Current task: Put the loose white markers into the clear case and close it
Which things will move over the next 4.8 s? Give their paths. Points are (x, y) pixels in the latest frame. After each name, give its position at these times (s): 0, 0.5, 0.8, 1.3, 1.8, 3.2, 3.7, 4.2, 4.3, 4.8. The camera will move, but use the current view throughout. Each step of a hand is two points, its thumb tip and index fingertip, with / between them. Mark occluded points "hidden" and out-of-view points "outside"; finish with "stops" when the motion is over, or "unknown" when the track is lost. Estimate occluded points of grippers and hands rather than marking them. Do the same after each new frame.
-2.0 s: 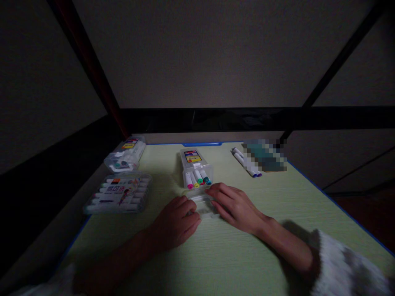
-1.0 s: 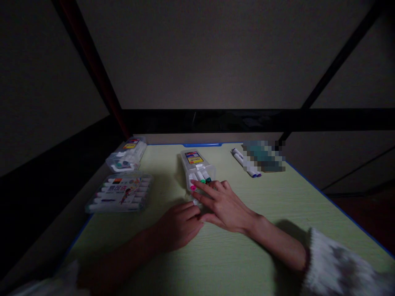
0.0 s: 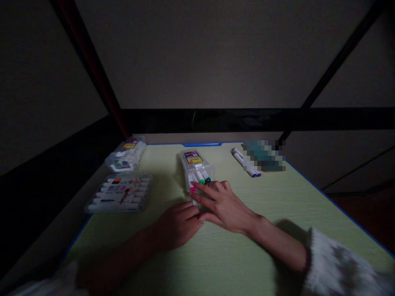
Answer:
white marker with pink ends: (191, 182) (192, 182) (191, 183) (192, 183) (192, 185) (195, 196) (194, 202) (194, 204) (194, 205) (195, 217)
left hand: (203, 220)/(197, 227) (203, 221)/(197, 228) (204, 221)/(198, 228) (204, 221)/(198, 227) (201, 223)/(197, 227) (188, 201)/(200, 188) (188, 204)/(199, 197) (190, 208)/(198, 202) (190, 210)/(199, 203) (191, 219)/(197, 213)
right hand: (197, 223)/(190, 194) (196, 223)/(190, 195) (196, 222)/(190, 193) (197, 224)/(190, 194) (199, 227)/(192, 198) (209, 242)/(201, 218) (207, 253)/(200, 229) (211, 259)/(208, 238) (212, 259)/(209, 238) (214, 251)/(207, 233)

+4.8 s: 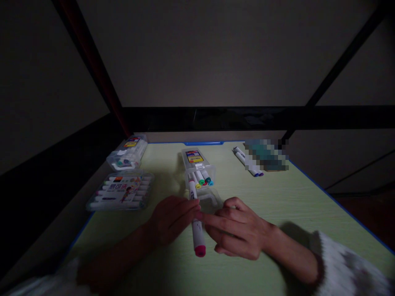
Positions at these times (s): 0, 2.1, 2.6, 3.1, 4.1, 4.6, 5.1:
white marker with pink ends: (196, 218) (195, 218) (201, 201) (205, 194) (209, 195) (215, 197) (221, 201)
left hand: (193, 220)/(198, 214) (195, 221)/(198, 211) (192, 212)/(191, 204) (190, 207)/(187, 199) (191, 207)/(189, 202) (189, 207)/(190, 202) (191, 209)/(193, 204)
right hand: (216, 253)/(209, 235) (216, 200)/(214, 202) (226, 190)/(220, 191) (228, 188)/(230, 182) (227, 191)/(227, 186) (238, 200)/(225, 187) (236, 212)/(220, 199)

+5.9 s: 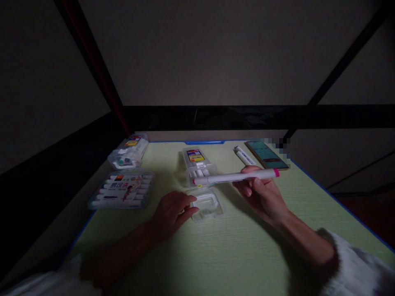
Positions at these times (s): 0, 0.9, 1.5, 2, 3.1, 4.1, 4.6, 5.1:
white marker with pink ends: (235, 177) (222, 184) (220, 186) (215, 188) (208, 192) (204, 194) stops
left hand: (197, 210)/(196, 203) (197, 209)/(198, 205) (197, 208)/(199, 206) (194, 221)/(204, 211) (201, 225)/(220, 217) (198, 217)/(213, 213) (197, 215)/(212, 211) (197, 214)/(212, 209)
right hand: (254, 180)/(242, 171) (252, 190)/(220, 179) (241, 194)/(215, 181) (234, 203)/(211, 184) (222, 215)/(206, 189) (214, 216)/(200, 190) (213, 213)/(200, 189) (212, 211)/(201, 188)

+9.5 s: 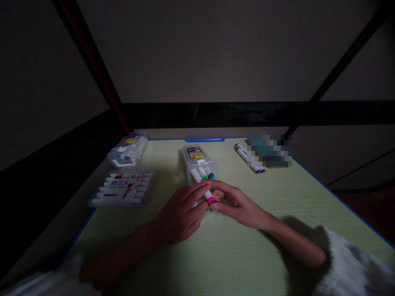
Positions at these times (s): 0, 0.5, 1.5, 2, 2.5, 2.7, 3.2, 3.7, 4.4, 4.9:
white marker with pink ends: (202, 187) (202, 187) (200, 184) (198, 183) (197, 183) (197, 182) (195, 180) stops
left hand: (200, 212)/(208, 206) (200, 212)/(208, 205) (198, 207)/(208, 201) (196, 204)/(204, 201) (194, 202)/(200, 200) (194, 200)/(199, 200) stops
right hand: (211, 207)/(201, 183) (211, 208)/(201, 183) (212, 205)/(207, 185) (210, 208)/(208, 206) (210, 210)/(197, 204) (210, 210)/(196, 202) (210, 211)/(196, 204) (209, 214)/(194, 195) (210, 212)/(194, 193) (209, 212)/(194, 192)

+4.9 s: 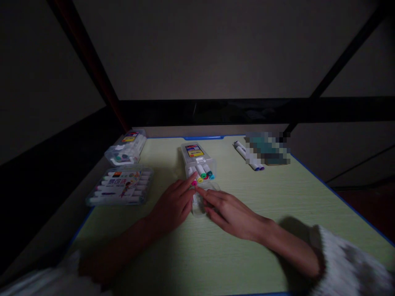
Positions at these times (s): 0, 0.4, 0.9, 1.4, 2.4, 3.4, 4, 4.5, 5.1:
right hand: (206, 210)/(191, 191) (206, 209)/(191, 187) (205, 209)/(192, 187) (203, 209)/(191, 192) (241, 174)/(240, 178) (252, 163)/(256, 162) (251, 165)/(256, 165) (251, 166)/(256, 167) (251, 163)/(254, 161)

